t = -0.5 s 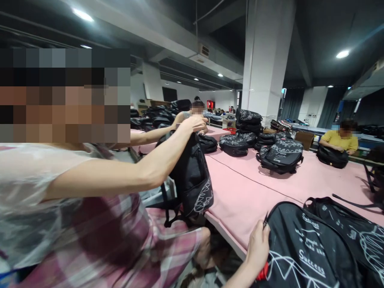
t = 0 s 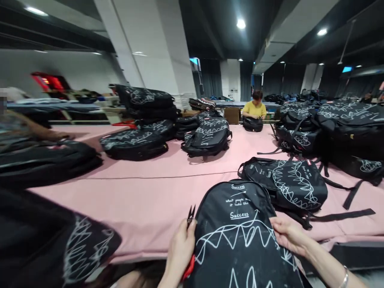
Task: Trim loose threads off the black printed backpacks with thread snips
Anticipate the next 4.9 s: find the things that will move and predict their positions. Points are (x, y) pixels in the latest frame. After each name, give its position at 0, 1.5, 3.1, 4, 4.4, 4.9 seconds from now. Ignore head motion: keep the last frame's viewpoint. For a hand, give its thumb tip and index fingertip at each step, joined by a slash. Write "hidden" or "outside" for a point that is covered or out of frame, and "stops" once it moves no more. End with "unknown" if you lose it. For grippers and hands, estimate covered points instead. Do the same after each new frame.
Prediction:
black backpack with white print: (240, 244) outside (256, 282) (255, 280) (257, 279) (258, 279)
thread snips with red ribbon: (190, 219) hidden (300, 257) (303, 267) (310, 276) (306, 260)
left hand: (195, 221)/(196, 223) outside (266, 273)/(257, 250) (284, 255)/(280, 263) (285, 253)/(280, 261) (286, 253)/(283, 261)

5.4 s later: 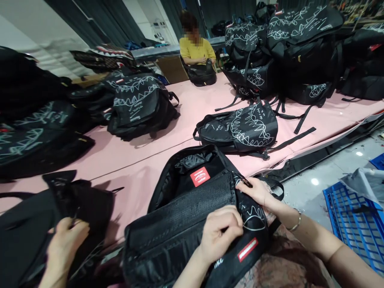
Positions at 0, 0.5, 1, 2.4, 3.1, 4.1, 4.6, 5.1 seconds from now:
thread snips with red ribbon: (245, 182) (243, 180) (242, 181) hidden hidden hidden hidden (262, 202)
left hand: (242, 227)/(239, 240) (228, 203)/(219, 190) (228, 203)/(219, 194) (220, 204)/(222, 196) (220, 202)/(217, 209) (220, 203)/(216, 208) (181, 212)/(185, 200) (185, 213)/(185, 224)
right hand: (236, 185)/(241, 189) (233, 192)/(237, 188) (233, 191)/(239, 192) (231, 187)/(229, 187) (222, 186)/(222, 185) (221, 186)/(226, 186) (231, 185)/(237, 190) (248, 204)/(254, 211)

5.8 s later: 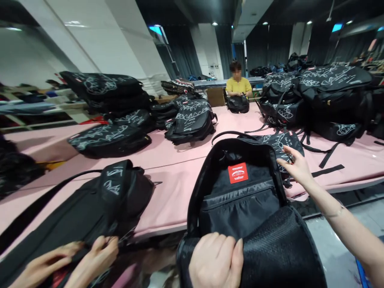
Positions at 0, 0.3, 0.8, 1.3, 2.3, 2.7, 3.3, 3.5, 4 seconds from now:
black backpack with white print: (245, 224) (247, 218) (248, 229) (244, 221) (235, 208) (235, 207) (236, 208) (235, 210) (234, 223)
thread snips with red ribbon: hidden hidden hidden (280, 219) (282, 192) (279, 190) (279, 189) (277, 189) (263, 185)
left hand: (235, 242)/(237, 258) (239, 233)/(239, 243) (244, 241)/(241, 251) (249, 169)/(252, 173) (247, 183)/(254, 185) (252, 185)/(254, 185) (254, 186)/(255, 186) (253, 185)/(255, 186) (269, 207)/(271, 201)
right hand: (278, 159)/(282, 147) (273, 159)/(265, 153) (284, 172)/(274, 162) (276, 197)/(263, 190) (278, 196)/(277, 189) (278, 194)/(277, 193) (279, 194)/(277, 194) (278, 193)/(277, 193) (262, 189)/(253, 179)

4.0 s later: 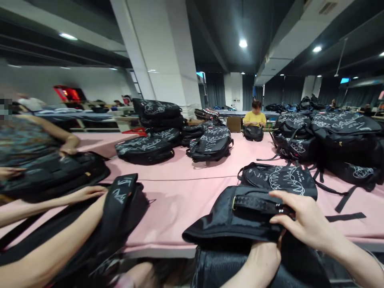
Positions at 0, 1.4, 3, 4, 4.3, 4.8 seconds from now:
black backpack with white print: (252, 244) (237, 252) (254, 248) (250, 254) (255, 255) (260, 259)
thread snips with red ribbon: (282, 210) (255, 199) (259, 252) (261, 248) (260, 261) (274, 210)
left hand: (285, 237)/(287, 230) (228, 234)/(226, 220) unknown
right hand: (281, 213)/(273, 202) (254, 200)/(255, 202) (269, 247)/(255, 234) (274, 242)/(265, 240) (268, 248)/(261, 247) (275, 214)/(265, 211)

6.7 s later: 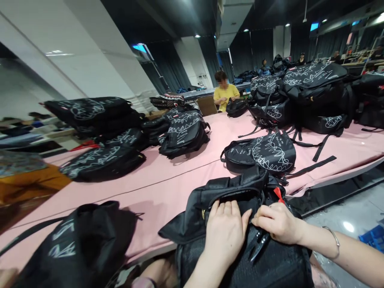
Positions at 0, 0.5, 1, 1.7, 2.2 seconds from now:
black backpack with white print: (240, 238) (237, 244) (235, 252) (229, 249) (230, 250)
thread snips with red ribbon: (259, 246) (248, 181) (208, 201) (218, 190) (212, 191)
left hand: (247, 209)/(236, 201) (258, 225)/(243, 213) (259, 229)/(245, 222) (258, 230)/(244, 221) (258, 232)/(243, 221)
right hand: (258, 222)/(255, 225) (240, 187)/(235, 191) (209, 198)/(202, 203) (216, 193)/(217, 191) (210, 196)/(211, 194)

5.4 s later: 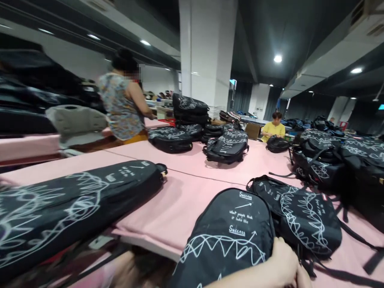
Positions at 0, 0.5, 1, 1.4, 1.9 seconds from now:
black backpack with white print: (229, 244) (231, 244) (234, 255) (246, 272) (240, 276)
thread snips with red ribbon: hidden hidden (292, 268) (305, 252) (222, 287)
left hand: (293, 274)/(290, 262) (260, 191)/(256, 187) (201, 222)/(200, 231) (202, 258)/(203, 263) (195, 262)/(197, 263)

